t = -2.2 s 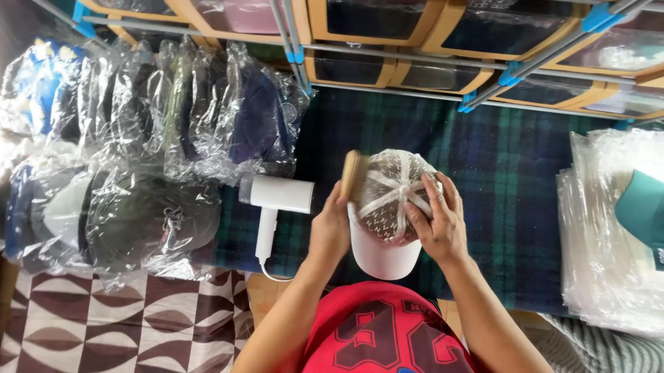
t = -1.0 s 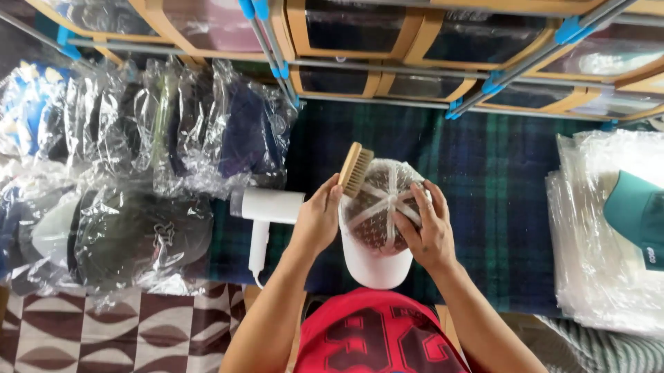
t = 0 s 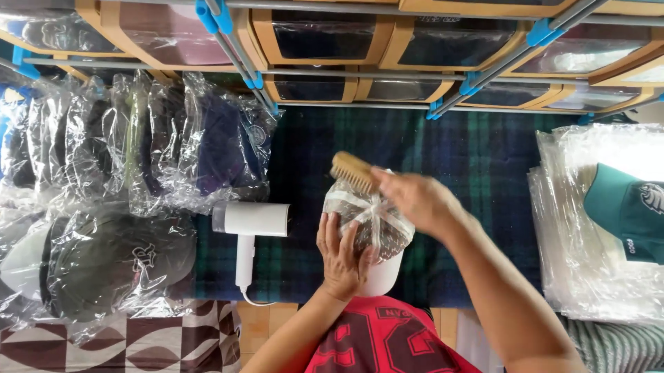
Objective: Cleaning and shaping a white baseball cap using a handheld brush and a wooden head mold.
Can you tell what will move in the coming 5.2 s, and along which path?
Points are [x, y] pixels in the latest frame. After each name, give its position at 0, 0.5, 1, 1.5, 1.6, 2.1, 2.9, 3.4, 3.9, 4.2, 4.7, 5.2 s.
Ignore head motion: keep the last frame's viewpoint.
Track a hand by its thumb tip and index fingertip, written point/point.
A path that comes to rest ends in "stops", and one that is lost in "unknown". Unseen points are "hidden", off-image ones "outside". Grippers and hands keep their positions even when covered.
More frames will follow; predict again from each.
wooden bristle brush: [361, 174] [387, 161] [405, 168] [386, 194] [416, 175] [419, 204] [421, 214] [438, 198] [407, 223] [411, 227] [373, 253] [377, 231]
left hand: [373, 248]/[355, 219] [389, 236]/[383, 215] [388, 235]/[383, 212] [356, 258]/[324, 235] [351, 254]/[332, 236] [343, 252]/[332, 242] [375, 248]/[363, 216] [377, 245]/[363, 213] [351, 246]/[318, 223] [344, 243]/[340, 238] [375, 276]/[375, 263] [372, 249]/[360, 257]
right hand: [383, 187]/[377, 180] [403, 159]/[408, 171] [425, 187]/[416, 169] [411, 211]/[400, 195] [438, 196]/[431, 177] [429, 218]/[426, 211] [431, 244]/[434, 221] [440, 222]/[440, 211] [411, 247]/[413, 241] [414, 252]/[419, 241] [381, 274]/[387, 265] [413, 206]/[413, 195]

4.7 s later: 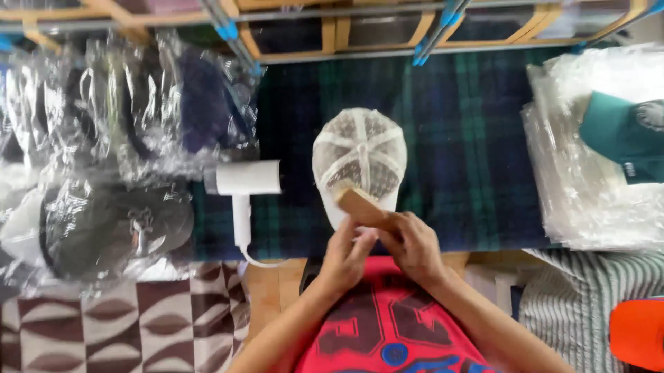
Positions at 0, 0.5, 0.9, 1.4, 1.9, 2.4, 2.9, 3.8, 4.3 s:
wooden bristle brush: [368, 210] [372, 189] [334, 200] [310, 187] [307, 182] [332, 160] [365, 131] [399, 115] [444, 140]
left hand: [373, 234]/[373, 221] [368, 207]/[357, 217] [331, 217]/[329, 217] [307, 199]/[316, 214] [300, 192]/[310, 212] [319, 174]/[318, 185] [347, 133]/[332, 152] [388, 147]/[385, 152] [331, 220]/[312, 203]
right hand: [378, 231]/[384, 221] [408, 158]/[407, 146] [389, 142]/[394, 133] [393, 143]/[395, 131] [392, 145]/[396, 127] [391, 149]/[395, 131] [397, 153]/[402, 137] [387, 175]/[387, 152] [454, 163]/[459, 160]

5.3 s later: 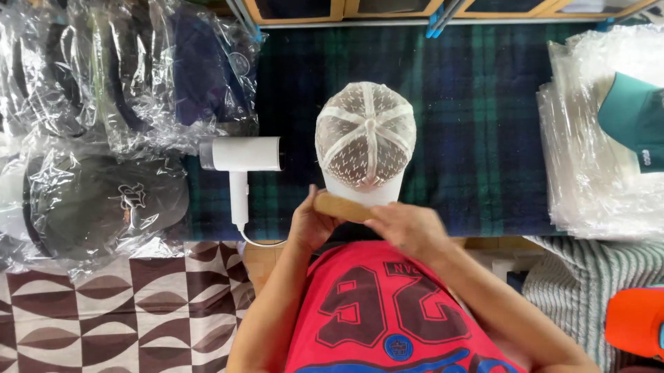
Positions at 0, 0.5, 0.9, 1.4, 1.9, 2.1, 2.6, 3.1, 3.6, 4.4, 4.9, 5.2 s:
wooden bristle brush: [350, 209] [371, 207] [361, 224] [403, 202] [345, 190] [354, 213] [375, 201] [450, 177] [421, 149] [398, 182] [422, 167] [399, 145]
left hand: [311, 184]/[328, 190] [322, 192]/[328, 194] [326, 193]/[332, 195] [324, 191]/[329, 194] [312, 184]/[333, 195] [303, 186]/[332, 197] [328, 196]/[331, 198] [329, 197]/[332, 199] [327, 197]/[331, 199] [344, 187]/[317, 161] [365, 192]/[341, 158] [366, 197]/[344, 162]
right hand: [372, 219]/[376, 219] [391, 216]/[390, 210] [383, 226]/[381, 220] [418, 210]/[423, 201] [365, 210]/[367, 209] [373, 220]/[374, 215] [395, 199]/[403, 194] [461, 195]/[472, 196] [432, 176]/[438, 183] [408, 206]/[412, 195] [430, 188]/[422, 189] [415, 179]/[418, 153]

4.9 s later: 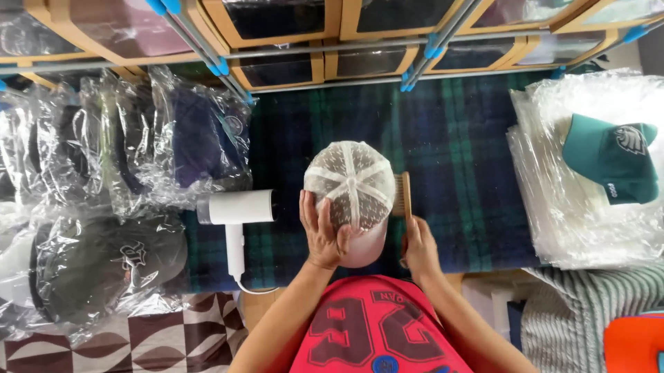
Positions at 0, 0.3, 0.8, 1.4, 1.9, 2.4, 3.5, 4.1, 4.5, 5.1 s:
wooden bristle brush: [405, 202] [378, 184] [412, 193] [383, 188] [387, 152] [390, 148] [418, 147] [357, 186] [387, 163] [338, 133]
left hand: [350, 227]/[327, 197] [351, 232]/[330, 200] [352, 230]/[331, 200] [350, 231]/[330, 202] [352, 236]/[332, 204] [351, 232]/[333, 202] [358, 224]/[337, 193] [344, 206]/[344, 200] [363, 171]/[372, 150] [324, 139]/[322, 140]
right hand: [413, 221]/[406, 222] [394, 214]/[394, 191] [416, 222]/[421, 202] [401, 218]/[399, 194] [408, 169]/[403, 159] [410, 157]/[405, 154] [434, 165]/[430, 158] [358, 230]/[354, 215] [357, 223]/[353, 210] [354, 222]/[350, 208]

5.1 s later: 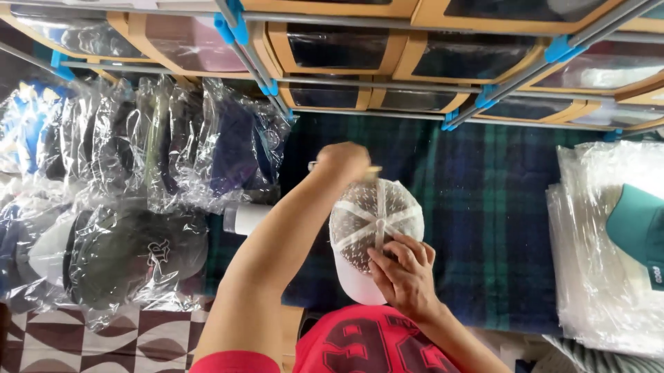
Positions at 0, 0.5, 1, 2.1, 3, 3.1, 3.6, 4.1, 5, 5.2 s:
wooden bristle brush: [369, 171] [348, 171] [316, 212] [325, 231] [310, 237] [340, 262] [300, 220] [330, 237] [320, 234] [357, 212]
left hand: [354, 174]/[353, 174] [340, 182]/[327, 176] [309, 215]/[308, 217] [320, 244]/[318, 230] [307, 258]/[301, 252] [335, 284]/[324, 279] [290, 227]/[284, 222] [312, 249]/[303, 244] [314, 249]/[314, 247] [342, 239]/[345, 211]
right hand: [371, 264]/[370, 250] [371, 261]/[369, 249] [383, 234]/[385, 226] [395, 189]/[399, 171] [400, 187]/[399, 176] [392, 197]/[400, 178] [399, 185]/[401, 175] [400, 188]/[400, 178] stops

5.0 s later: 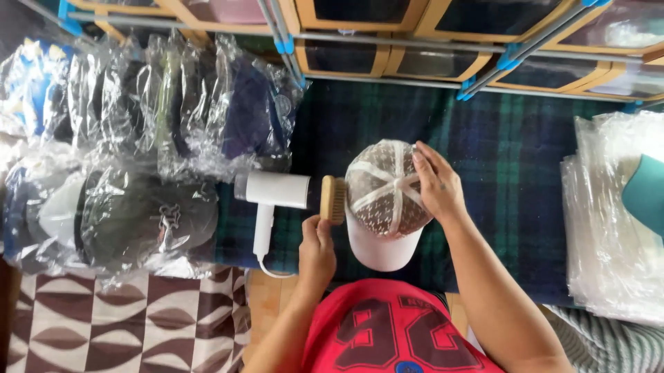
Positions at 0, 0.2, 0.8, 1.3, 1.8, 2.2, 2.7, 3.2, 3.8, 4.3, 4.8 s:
wooden bristle brush: [330, 205] [370, 178] [331, 196] [330, 180] [344, 149] [375, 187] [434, 163] [412, 163] [410, 148] [420, 141] [417, 138]
left hand: [325, 219]/[324, 219] [355, 206]/[358, 177] [330, 216]/[322, 193] [323, 203]/[319, 178] [335, 163]/[333, 144] [401, 213]/[388, 206] [370, 241]/[336, 208] [377, 240]/[349, 212] [414, 234]/[420, 221] stops
right hand: [415, 155]/[416, 145] [416, 154]/[417, 145] [410, 154]/[411, 146] [411, 155]/[407, 148] [438, 162]/[429, 157] [387, 235]/[393, 201] [449, 193]/[455, 169] [441, 180]/[436, 168] [440, 175]/[436, 157] [441, 154]/[436, 140] [441, 151]/[435, 137]

